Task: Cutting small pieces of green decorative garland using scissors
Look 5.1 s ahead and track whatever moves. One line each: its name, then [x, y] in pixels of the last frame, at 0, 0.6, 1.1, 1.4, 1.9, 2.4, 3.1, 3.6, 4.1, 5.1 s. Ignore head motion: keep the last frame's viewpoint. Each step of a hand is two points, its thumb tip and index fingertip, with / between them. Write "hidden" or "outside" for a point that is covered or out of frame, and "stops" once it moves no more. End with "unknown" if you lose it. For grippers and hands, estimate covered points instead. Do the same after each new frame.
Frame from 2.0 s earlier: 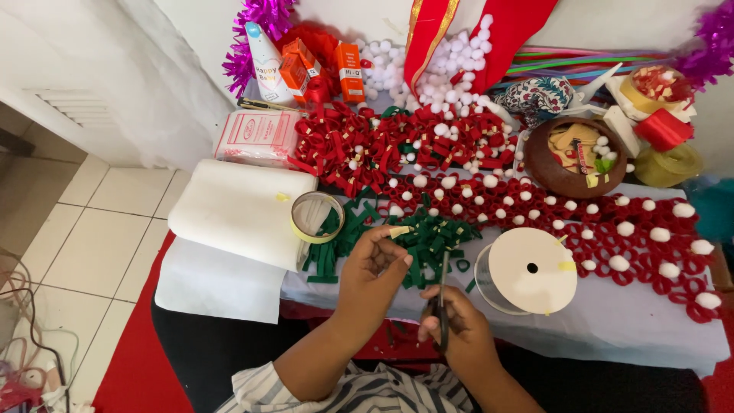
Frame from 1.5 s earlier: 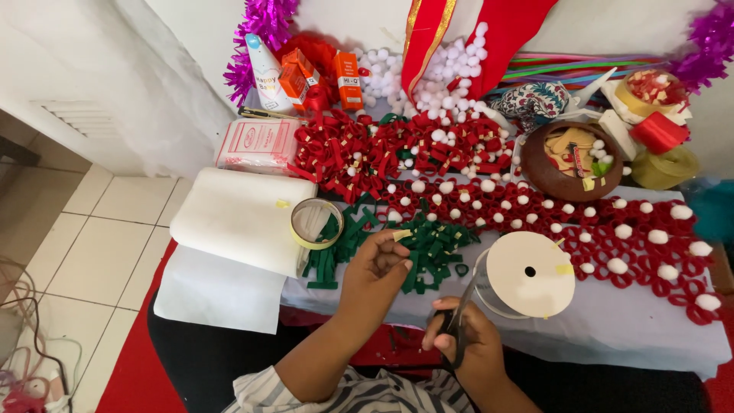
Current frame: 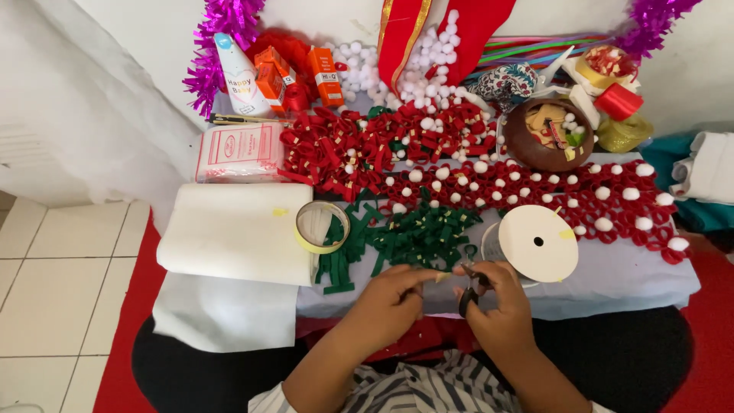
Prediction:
black-handled scissors: [470, 287] [459, 293] [457, 291] [460, 293] [468, 294] [479, 289] [475, 284] [434, 307] [433, 309] [423, 318]
small piece of yellowish tape: [442, 276] [441, 290] [443, 294] [441, 296] [442, 296] [441, 292] [431, 285] [411, 262] [409, 262] [402, 249]
left hand: [416, 301]/[439, 278] [414, 305]/[436, 291] [417, 303]/[437, 297] [419, 302]/[436, 295] [420, 298]/[439, 292] [414, 288]/[433, 288] [423, 285]/[425, 288] [404, 263]/[405, 270] [403, 264]/[404, 268] [393, 256]/[399, 249]
right hand: [457, 294]/[471, 266] [458, 303]/[458, 276] [453, 305]/[454, 277] [451, 303]/[460, 276] [450, 304]/[464, 281] [455, 300]/[471, 273] [452, 300]/[465, 274] [420, 329]/[428, 311] [417, 328]/[426, 314] [436, 328]/[410, 332]

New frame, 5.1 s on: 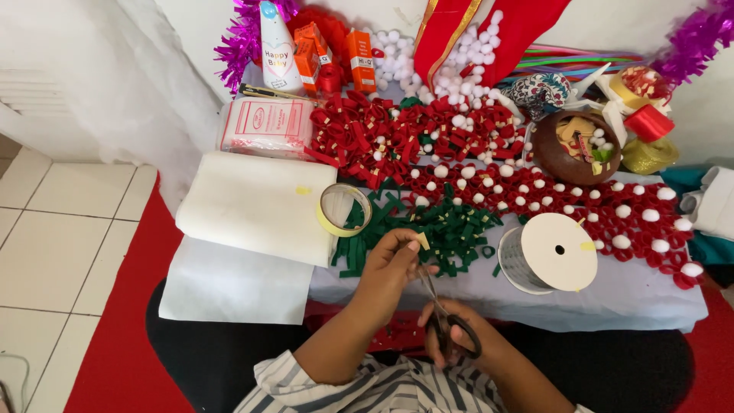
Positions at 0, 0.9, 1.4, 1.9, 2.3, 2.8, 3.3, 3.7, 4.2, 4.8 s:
black-handled scissors: [439, 312] [451, 305] [439, 313] [437, 314] [444, 304] stops
small piece of yellowish tape: [423, 240] [412, 238] [422, 244] [416, 241] [430, 250] [431, 256] [436, 259] stops
left hand: [413, 246]/[420, 240] [403, 242]/[409, 239] [412, 246]/[417, 242] [406, 243]/[411, 241] [421, 256]/[424, 254] [421, 260]/[424, 263] [426, 262]/[426, 265] stops
right hand: [454, 324]/[422, 324] [456, 325]/[431, 311] [431, 333]/[422, 312] [436, 335]/[421, 317] [431, 330]/[432, 302] [430, 319]/[438, 297] stops

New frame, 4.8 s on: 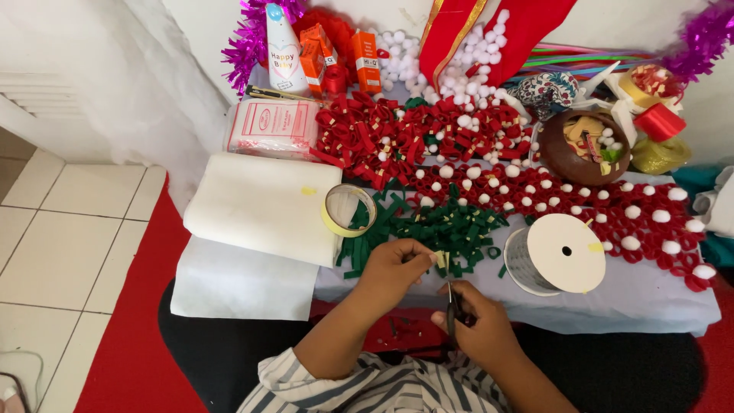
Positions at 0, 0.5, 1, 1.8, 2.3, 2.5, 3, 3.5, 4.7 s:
black-handled scissors: [451, 301] [451, 301] [448, 309] [452, 324] [464, 302] [462, 302] [457, 302] [455, 303] [455, 297]
small piece of yellowish tape: [442, 259] [441, 258] [433, 235] [430, 229] [440, 253] [442, 254] [443, 257] [442, 258] [442, 252]
left hand: [431, 259]/[433, 265] [432, 258]/[434, 265] [428, 264]/[428, 235] [425, 260]/[425, 229] [429, 257]/[437, 256] stops
right hand: [434, 319]/[441, 294] [435, 319]/[440, 296] [435, 323]/[433, 303] [435, 337]/[432, 311] [449, 316]/[450, 292] [448, 319]/[449, 296] [446, 322]/[446, 301] [445, 326]/[444, 303] [440, 320]/[453, 296]

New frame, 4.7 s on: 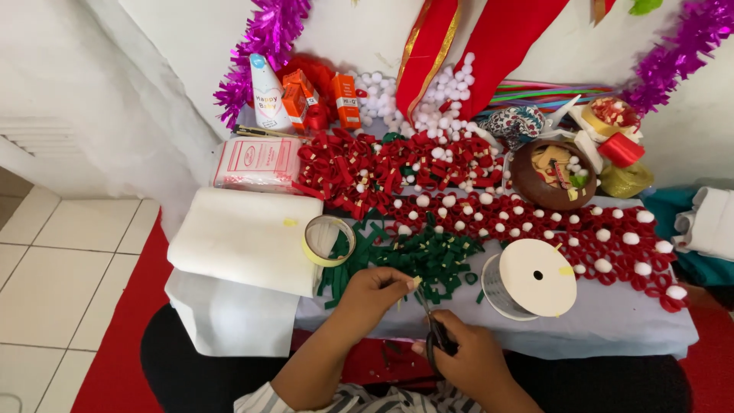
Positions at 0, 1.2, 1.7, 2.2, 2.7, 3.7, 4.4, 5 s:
small piece of yellowish tape: [416, 281] [419, 281] [424, 290] [423, 289] [421, 288] [420, 288] [414, 264] [414, 261]
left hand: [409, 285]/[412, 290] [408, 285]/[413, 284] [414, 294]/[417, 294] [413, 292]/[414, 293] [411, 291]/[413, 292] [411, 290]/[413, 291] [409, 289]/[410, 262] [409, 288]/[409, 261]

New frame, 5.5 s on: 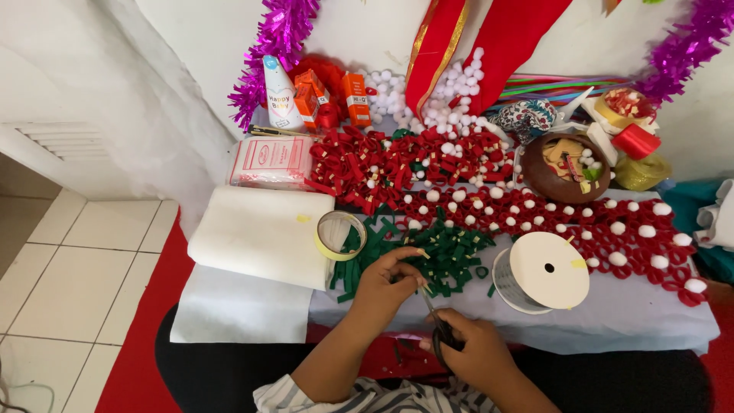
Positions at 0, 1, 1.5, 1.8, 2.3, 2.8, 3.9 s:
black-handled scissors: [437, 325] [446, 332] [462, 325] [465, 324] [458, 321] [456, 325] [445, 355]
small piece of yellowish tape: [424, 254] [436, 256] [460, 270] [462, 274] [456, 271] [455, 267] [421, 276]
left hand: [418, 283]/[420, 252] [424, 288]/[430, 256] [443, 308]/[457, 272] [447, 312]/[462, 277] [442, 311]/[456, 275] [440, 309]/[450, 267] [400, 301]/[412, 267]
right hand: [427, 347]/[432, 322] [436, 355]/[430, 330] [444, 339]/[448, 315] [447, 335]/[452, 313] [441, 334]/[449, 309] [440, 341]/[447, 315] [447, 375]/[426, 346]

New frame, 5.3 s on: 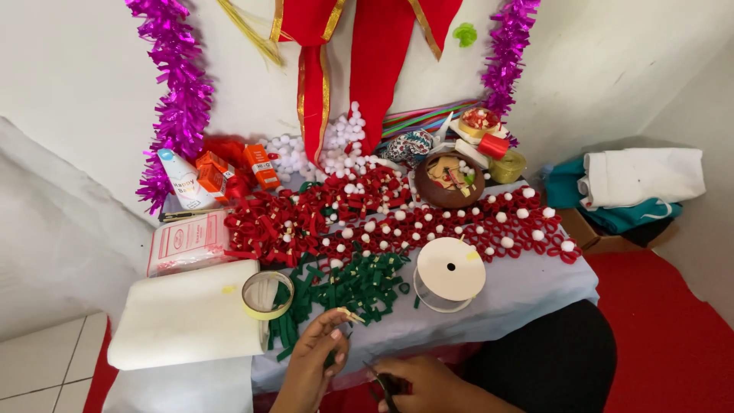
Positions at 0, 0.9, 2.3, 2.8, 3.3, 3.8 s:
black-handled scissors: [384, 387] [392, 382] hidden hidden hidden [657, 317]

